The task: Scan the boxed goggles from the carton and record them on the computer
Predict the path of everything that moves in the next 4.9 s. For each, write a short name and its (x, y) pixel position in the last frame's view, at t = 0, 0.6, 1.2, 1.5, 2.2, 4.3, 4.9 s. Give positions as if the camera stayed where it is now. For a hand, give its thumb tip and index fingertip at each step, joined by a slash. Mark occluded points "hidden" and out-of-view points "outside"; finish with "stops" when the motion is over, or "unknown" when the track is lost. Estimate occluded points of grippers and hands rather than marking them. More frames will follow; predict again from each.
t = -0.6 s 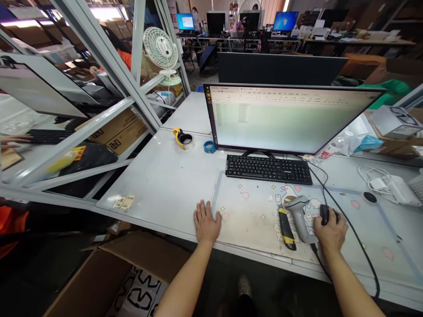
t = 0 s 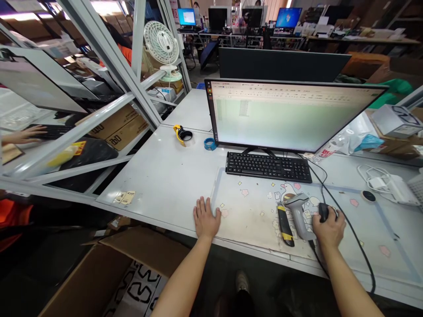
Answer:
black computer mouse: (324, 211) (323, 211) (323, 211) (323, 211) (322, 213) outside hidden
left hand: (215, 209)/(207, 198) (215, 209)/(207, 199) (215, 209)/(207, 199) (215, 209)/(208, 199) (213, 210)/(206, 200) outside outside

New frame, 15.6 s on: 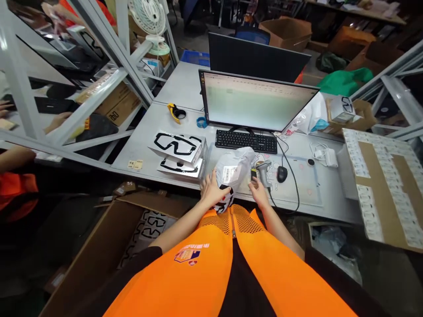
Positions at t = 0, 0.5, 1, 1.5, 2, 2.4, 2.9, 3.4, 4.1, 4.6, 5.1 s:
gray barcode scanner: (263, 171) (263, 169) (269, 163) (268, 161) (260, 162) (265, 164) (260, 158) (258, 156) (262, 162) (265, 165) (264, 169)
left hand: (229, 187)/(214, 169) (234, 180)/(220, 166) stops
right hand: (249, 180)/(252, 176) (260, 178)/(269, 172) (265, 167)/(268, 171) (276, 173)/(273, 174) (269, 172)/(264, 172) (264, 172)/(270, 162) (255, 154)/(256, 161) (256, 157)/(257, 149) unknown

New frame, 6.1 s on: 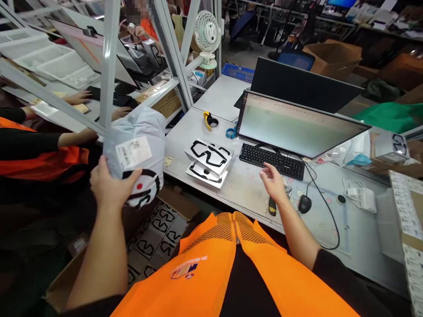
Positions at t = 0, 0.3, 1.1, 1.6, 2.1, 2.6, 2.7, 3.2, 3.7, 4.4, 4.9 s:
gray barcode scanner: (287, 194) (287, 194) (287, 194) (287, 194) (284, 193) (299, 194) (303, 193) (304, 194) (303, 202) (297, 194) (283, 190)
white plastic mailer bag: (135, 157) (177, 155) (190, 153) stops
white goggles box: (209, 156) (205, 156) (255, 177) (266, 209) (258, 197) (254, 195) (253, 194) (252, 194) (254, 196) (256, 201) (162, 148)
left hand: (144, 167)/(106, 157) (185, 157)/(168, 151) (186, 149)/(175, 137) (251, 222)/(251, 197) (252, 208)/(244, 188) (245, 203)/(240, 186) (244, 203)/(240, 186) (244, 202)/(237, 186) (243, 202)/(237, 186) (245, 210)/(239, 192) (170, 159)/(141, 154)
right hand: (259, 172)/(261, 165) (208, 177)/(218, 153) (259, 199)/(270, 175) (277, 220)/(276, 196) (285, 205)/(288, 194) (295, 197)/(293, 198) (299, 196)/(295, 197) (303, 201)/(300, 203) (304, 210)/(305, 212) (296, 203)/(299, 206) (281, 197)/(286, 200)

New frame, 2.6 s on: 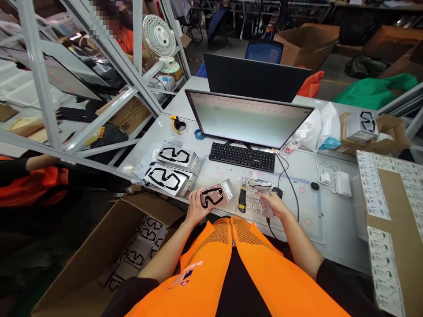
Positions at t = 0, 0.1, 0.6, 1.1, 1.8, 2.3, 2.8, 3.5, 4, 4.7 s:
gray barcode scanner: (261, 188) (264, 188) (261, 189) (258, 197) (256, 189) (248, 186) (247, 195) (250, 186) (245, 179) (243, 184)
white goggles box: (217, 195) (217, 195) (214, 195) (215, 196) (211, 202) (108, 161) (117, 157) (116, 159) (116, 159) hidden
white goggles box: (177, 158) (177, 158) (177, 158) (177, 158) (177, 158) (177, 158) (177, 158) (180, 159) (193, 166) (121, 146)
left hand: (211, 204)/(202, 188) (211, 204)/(203, 188) (210, 204)/(200, 189) (209, 203)/(200, 189) (206, 212)/(198, 194) (122, 171)/(92, 170) (128, 163)/(106, 162) (174, 166)/(181, 147) (182, 171)/(185, 149) (128, 156)/(105, 145)
right hand: (256, 192)/(256, 194) (257, 191)/(257, 192) (257, 197)/(259, 198) (256, 206)/(261, 207) (253, 199)/(260, 201) (246, 194)/(250, 196) (243, 202)/(247, 206) (246, 194)/(251, 197) (237, 190)/(241, 186) (234, 193)/(244, 194)

